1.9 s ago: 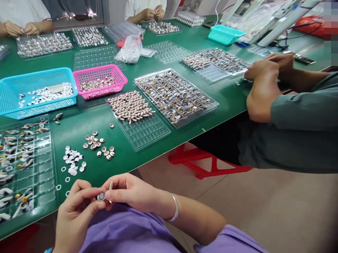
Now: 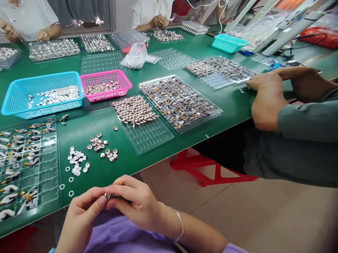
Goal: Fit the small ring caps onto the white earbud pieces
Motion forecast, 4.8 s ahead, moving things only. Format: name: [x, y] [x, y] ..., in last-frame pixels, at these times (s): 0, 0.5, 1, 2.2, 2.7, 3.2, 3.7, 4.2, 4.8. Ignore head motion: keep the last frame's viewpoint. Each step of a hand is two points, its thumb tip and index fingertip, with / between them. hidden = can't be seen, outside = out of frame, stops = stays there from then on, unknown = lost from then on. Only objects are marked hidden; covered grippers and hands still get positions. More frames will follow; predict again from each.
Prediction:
white earbud piece: [109, 197] [112, 198] [113, 205] [111, 207] [112, 208] [112, 207] [112, 207] [108, 199] [114, 197]
small round earbud cap: [107, 195] [110, 197] [111, 201] [110, 203] [110, 204] [109, 202] [110, 203] [106, 198] [107, 201]
left hand: [107, 198]/[109, 191] [103, 203]/[108, 201] [100, 207]/[111, 206] [100, 211]/[108, 209] [99, 212]/[109, 209] [98, 213]/[107, 210] [99, 214]/[109, 209] [103, 202]/[102, 193] [103, 207]/[109, 197]
right hand: [109, 204]/[99, 191] [110, 203]/[106, 196] [114, 207]/[109, 198] [111, 211]/[109, 201] [111, 211]/[109, 202] [111, 209]/[107, 202] [111, 212]/[110, 203] [108, 202]/[101, 197] [106, 204]/[108, 201]

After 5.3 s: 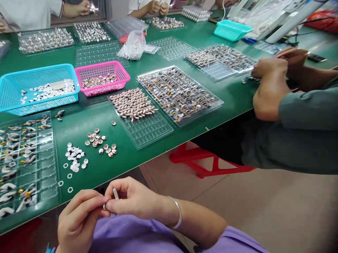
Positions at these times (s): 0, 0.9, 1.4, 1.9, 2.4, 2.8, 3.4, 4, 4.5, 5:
white earbud piece: [111, 200] [99, 184] [92, 179] [91, 182] [89, 183] [91, 185] [91, 185] [92, 187] [94, 186] [94, 180]
metal tweezers: [98, 103] [98, 103] hidden hidden [77, 113] [77, 124] [77, 119] [81, 117] [91, 115] [87, 111]
small round earbud cap: [105, 207] [94, 188] hidden hidden hidden hidden hidden hidden hidden hidden
left hand: [100, 203]/[107, 202] [96, 193]/[93, 187] [88, 185]/[91, 178] [87, 189]/[90, 181] [87, 189]/[88, 181] [89, 190]/[90, 182] [89, 191]/[90, 183] [89, 192]/[91, 183] [90, 191]/[92, 183] [91, 187]/[92, 178]
right hand: [100, 211]/[106, 207] [107, 164]/[101, 164] [68, 118]/[68, 111] [76, 117]/[77, 111] [83, 118]/[85, 113] [86, 121]/[88, 115] [86, 124]/[87, 118] [87, 124]/[88, 118] [93, 111]/[92, 110] [87, 118]/[90, 122]

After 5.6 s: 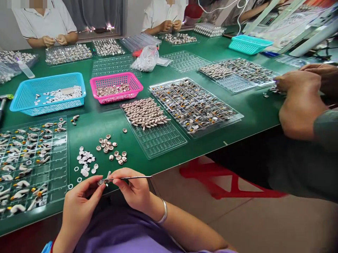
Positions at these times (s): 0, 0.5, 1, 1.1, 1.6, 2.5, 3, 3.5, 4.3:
metal tweezers: [128, 178] [127, 172] [124, 164] [125, 170] [123, 176] [129, 189] [128, 194] [125, 170] [131, 179]
right hand: [116, 181]/[111, 179] [113, 176]/[109, 178] [112, 170]/[112, 172] [112, 174]/[110, 175] [111, 179]/[107, 181] [115, 189]/[110, 185] [114, 189]/[107, 190] [112, 175]/[110, 178] [116, 182]/[111, 181]

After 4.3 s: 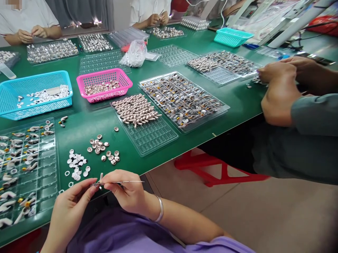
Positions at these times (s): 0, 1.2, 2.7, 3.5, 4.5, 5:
white earbud piece: [100, 182] [100, 181] [100, 180] [94, 181] stops
metal tweezers: [122, 182] [122, 203] [120, 182] [112, 168] [116, 177] [112, 165]
small round earbud cap: [96, 184] [96, 184] [94, 184] [88, 188] [87, 186] [89, 189]
left hand: [98, 189]/[98, 181] [99, 187]/[98, 181] [98, 188]/[98, 180] [92, 191]/[91, 181] [93, 191]/[88, 180] [93, 192]/[91, 183]
right hand: [107, 187]/[101, 186] [103, 196]/[98, 197] [105, 182]/[102, 184] [100, 170]/[103, 171] [101, 180]/[97, 183] [98, 169]/[102, 172]

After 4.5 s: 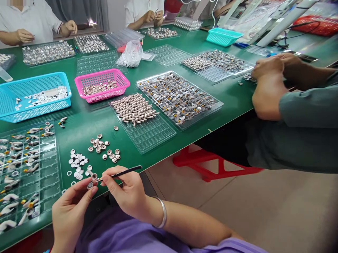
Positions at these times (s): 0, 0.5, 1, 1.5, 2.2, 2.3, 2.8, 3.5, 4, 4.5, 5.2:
white earbud piece: [94, 178] [96, 179] [94, 179] [96, 192] [98, 204] [97, 206] [98, 204] [96, 202] [98, 206] [99, 210] [99, 209]
metal tweezers: [119, 174] [113, 163] [114, 166] [116, 181] [134, 212] [130, 221] [133, 214] [134, 205] [131, 201] [124, 231] [116, 236]
small round earbud cap: [90, 185] [92, 188] [89, 187] [90, 196] [91, 207] [90, 209] [91, 206] [88, 205] [90, 209] [91, 211] [90, 212]
left hand: [96, 189]/[90, 179] [96, 190]/[93, 182] [93, 189]/[88, 181] [93, 200]/[91, 188] [89, 208]/[93, 206] [90, 209]/[92, 205] [90, 205]/[90, 200] [87, 207]/[86, 199] [86, 211]/[87, 199] [90, 211]/[93, 204] [95, 213]/[94, 207]
right hand: [104, 178]/[100, 180] [101, 167]/[104, 170] [101, 168]/[103, 171] [98, 194]/[95, 198] [107, 221]/[92, 210] [111, 225]/[94, 212] [107, 220]/[96, 217] [109, 216]/[99, 212] [109, 217]/[99, 214] [105, 242]/[94, 231] [98, 249]/[95, 236]

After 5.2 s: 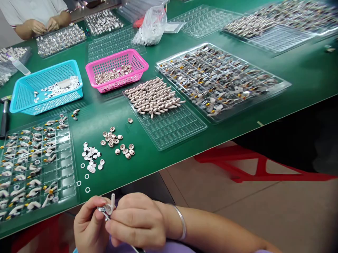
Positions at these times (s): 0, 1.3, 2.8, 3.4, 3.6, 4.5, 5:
white earbud piece: [110, 207] [101, 191] [108, 208] [112, 203] [112, 200] [115, 191] [123, 175]
metal tweezers: [127, 240] [91, 109] stops
small round earbud cap: [101, 209] [99, 193] [105, 208] [105, 204] [106, 203] [103, 197] [105, 195]
left hand: [105, 212]/[105, 203] [96, 199]/[98, 194] [99, 209]/[106, 207] [99, 205]/[104, 204] [100, 205]/[105, 203] [109, 201]/[102, 191] [108, 201]/[105, 190]
right hand: [109, 245]/[106, 231] [95, 204]/[89, 186] [103, 215]/[111, 207] [109, 242]/[110, 201] [101, 215]/[111, 203] [110, 195]/[115, 196] [122, 178]/[123, 184]

